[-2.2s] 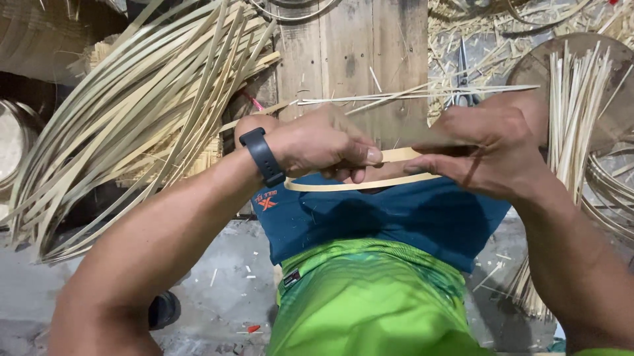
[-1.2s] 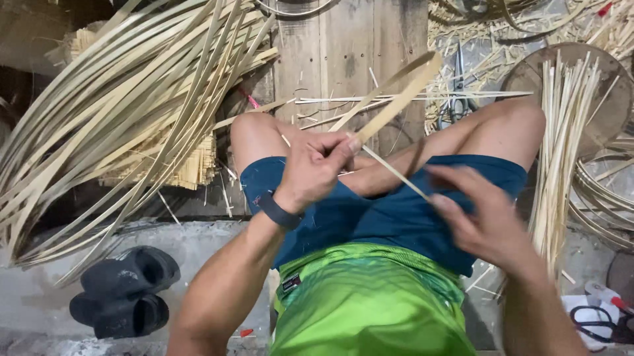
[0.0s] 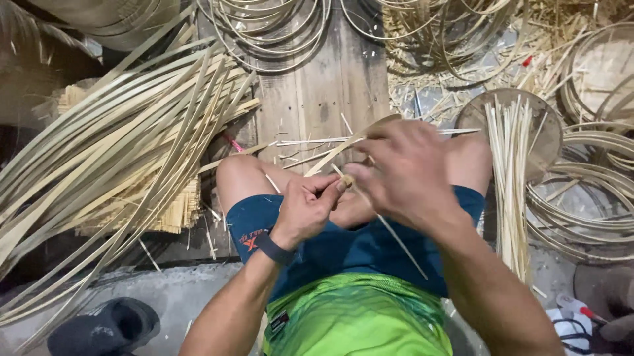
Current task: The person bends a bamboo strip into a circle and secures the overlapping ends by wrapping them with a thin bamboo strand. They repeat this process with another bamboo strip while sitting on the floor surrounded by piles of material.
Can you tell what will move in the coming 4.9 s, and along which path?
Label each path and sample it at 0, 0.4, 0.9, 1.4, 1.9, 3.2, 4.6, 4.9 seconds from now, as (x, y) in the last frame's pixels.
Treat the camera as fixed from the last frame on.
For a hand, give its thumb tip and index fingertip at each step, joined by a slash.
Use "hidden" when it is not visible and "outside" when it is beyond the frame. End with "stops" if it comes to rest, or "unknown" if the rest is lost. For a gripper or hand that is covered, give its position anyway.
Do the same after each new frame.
flat bamboo strip (hoop): (352, 150) (347, 146) (377, 164) (347, 148) (410, 186) (325, 150) (278, 235) (304, 252)
thin bamboo binding strand: (381, 220) (333, 178) (333, 171) (348, 189) (364, 209) (271, 223) (268, 205) (296, 163)
left hand: (339, 184)/(348, 186) (320, 177)/(324, 186) (336, 207)/(347, 203) (317, 196)/(324, 197) (353, 224)/(363, 226) (316, 194)/(318, 198) (320, 192)/(321, 185) (337, 187)/(341, 180)
right hand: (355, 169)/(359, 155) (356, 200)/(354, 199) (340, 147)/(330, 166) (308, 234)/(299, 221) (347, 164)/(328, 176) (321, 195)/(322, 183) (326, 200)/(328, 193) (345, 182)/(349, 173)

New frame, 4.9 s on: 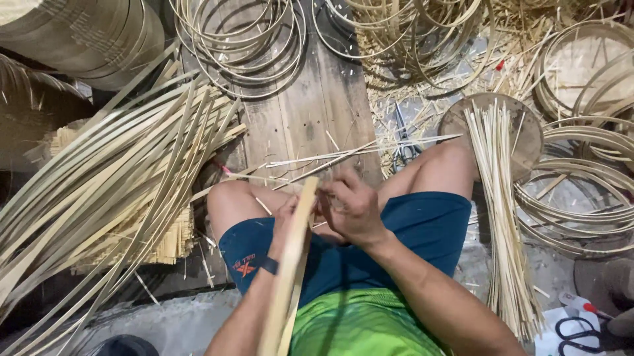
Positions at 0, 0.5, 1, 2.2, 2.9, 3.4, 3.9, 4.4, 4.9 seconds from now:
flat bamboo strip (hoop): (289, 267) (277, 268) (324, 176) (441, 220) (364, 226) (367, 226) (360, 227) (349, 205) (322, 170)
thin bamboo binding strand: (272, 180) (297, 187) (329, 195) (335, 171) (322, 227) (296, 219) (332, 163) hidden hidden
left hand: (315, 200)/(320, 192) (303, 192)/(306, 193) (274, 170)/(273, 161) (337, 198)/(335, 198) (290, 180)/(297, 194) (293, 150)/(314, 186) (288, 171)/(292, 199) (258, 171)/(268, 197) (223, 146)/(238, 158)
right hand: (321, 194)/(324, 184) (324, 204)/(320, 200) (378, 176)/(348, 183) (327, 98)/(333, 134) (340, 188)/(339, 174) (315, 180)/(327, 173) (337, 156)/(362, 157) (382, 126)/(383, 142) (410, 123)/(387, 141)

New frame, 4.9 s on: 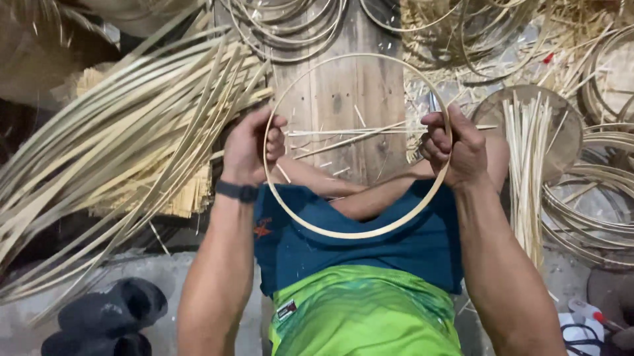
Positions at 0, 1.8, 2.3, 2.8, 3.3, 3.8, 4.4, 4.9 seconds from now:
flat bamboo strip (hoop): hidden (299, 208) (404, 218) (345, 200) (356, 194) (359, 196) (368, 198) (365, 200)
thin bamboo binding strand: hidden hidden hidden hidden (388, 213) (383, 222) (423, 195) (415, 205)
left hand: (259, 108)/(273, 123) (308, 210)/(310, 196) (162, 233)/(166, 232) (67, 149)/(80, 146) (336, 150)/(341, 163) (365, 164)/(359, 187) (368, 183)/(368, 196) (368, 193)/(368, 202)
right hand: (461, 106)/(431, 123) (473, 100)/(470, 86) unknown

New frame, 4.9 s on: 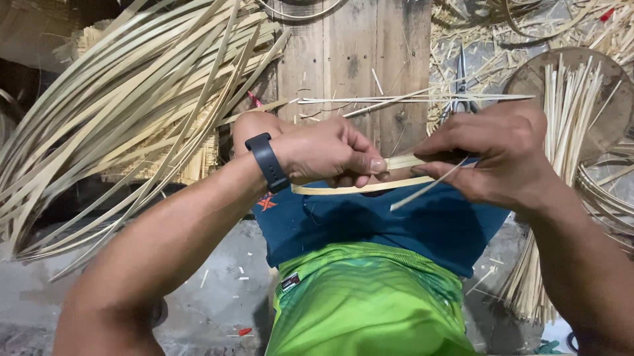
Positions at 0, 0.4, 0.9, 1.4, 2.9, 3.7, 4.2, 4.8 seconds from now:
flat bamboo strip (hoop): (378, 174) (380, 173) (394, 167) (407, 167) (401, 172) (387, 178) (428, 173) (348, 109)
thin bamboo binding strand: (434, 183) (427, 162) (471, 141) (526, 127) (401, 196) (375, 110) (463, 155) (422, 165)
left hand: (383, 166)/(382, 176) (383, 157)/(391, 169) (370, 156)/(380, 169) (368, 158)/(373, 171) (378, 164)/(383, 175) (386, 163)/(390, 170) (390, 187)/(391, 199) (354, 153)/(359, 149)
right hand: (422, 164)/(423, 156) (406, 151)/(448, 154) (444, 143)/(469, 131) (502, 146)/(505, 126) (420, 219)/(424, 238) (389, 138)/(391, 123) (441, 154)/(428, 169) (353, 150)/(357, 109)

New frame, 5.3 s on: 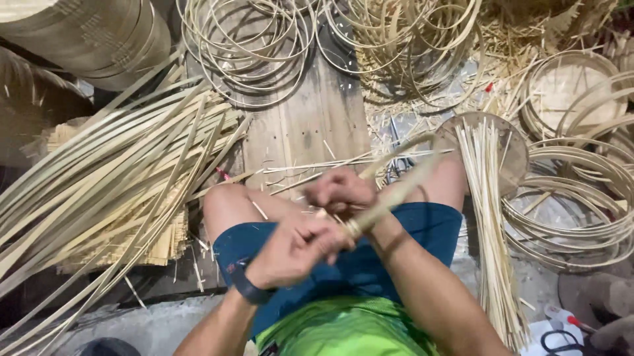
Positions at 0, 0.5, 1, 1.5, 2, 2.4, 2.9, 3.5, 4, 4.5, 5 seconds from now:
flat bamboo strip (hoop): (386, 193) (304, 169) (296, 171) (326, 276) (338, 289) (337, 288) (201, 253) (220, 274) (257, 277) (263, 281) (308, 210)
thin bamboo binding strand: (342, 223) (302, 207) (267, 192) hidden hidden hidden hidden hidden hidden hidden hidden
left hand: (339, 227)/(341, 241) (302, 215)/(306, 204) (264, 210)/(253, 196) (278, 210)/(279, 213) (297, 220)/(298, 212) (293, 219)/(292, 216) (275, 196)/(281, 193) (300, 196)/(306, 195) (307, 201)/(312, 198) (297, 188)/(310, 199) (245, 165)/(248, 158)
right hand: (327, 195)/(326, 200) (304, 231)/(302, 222) (258, 210)/(244, 203) (287, 213)/(283, 207) (295, 206)/(300, 200) (294, 194)/(299, 191) (312, 180)/(304, 172) (313, 198)/(307, 192) (307, 201)/(308, 198) (310, 198)/(315, 197) (427, 151)/(417, 150)

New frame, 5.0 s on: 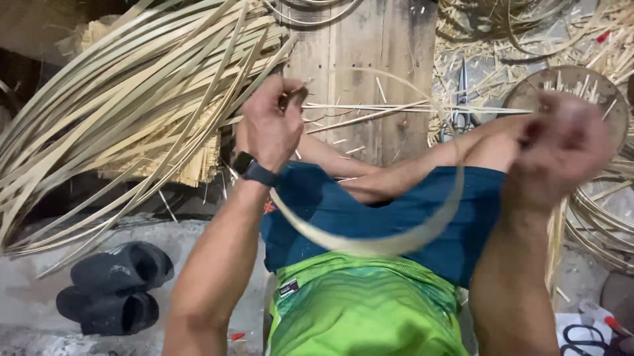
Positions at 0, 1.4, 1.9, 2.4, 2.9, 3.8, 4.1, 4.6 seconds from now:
flat bamboo strip (hoop): (365, 160) (398, 180) (403, 178) (408, 179) (404, 173) (441, 151) (419, 159) (419, 168)
thin bamboo binding strand: hidden (380, 144) (394, 149) (395, 154) (396, 158) (360, 143) (351, 139) hidden
left hand: (302, 96)/(306, 89) (359, 160)/(374, 128) (375, 159)/(393, 120) (396, 171)/(404, 123) (377, 147)/(385, 123) (347, 103)/(348, 119) (347, 113)/(347, 126) (341, 123)/(341, 133)
right hand: (544, 112)/(529, 109) (385, 151)/(393, 183) (396, 143)/(398, 146) (414, 142)/(406, 171) (417, 157)/(415, 171) (362, 125)/(376, 145) (358, 132)/(371, 148) (356, 124)/(366, 141)

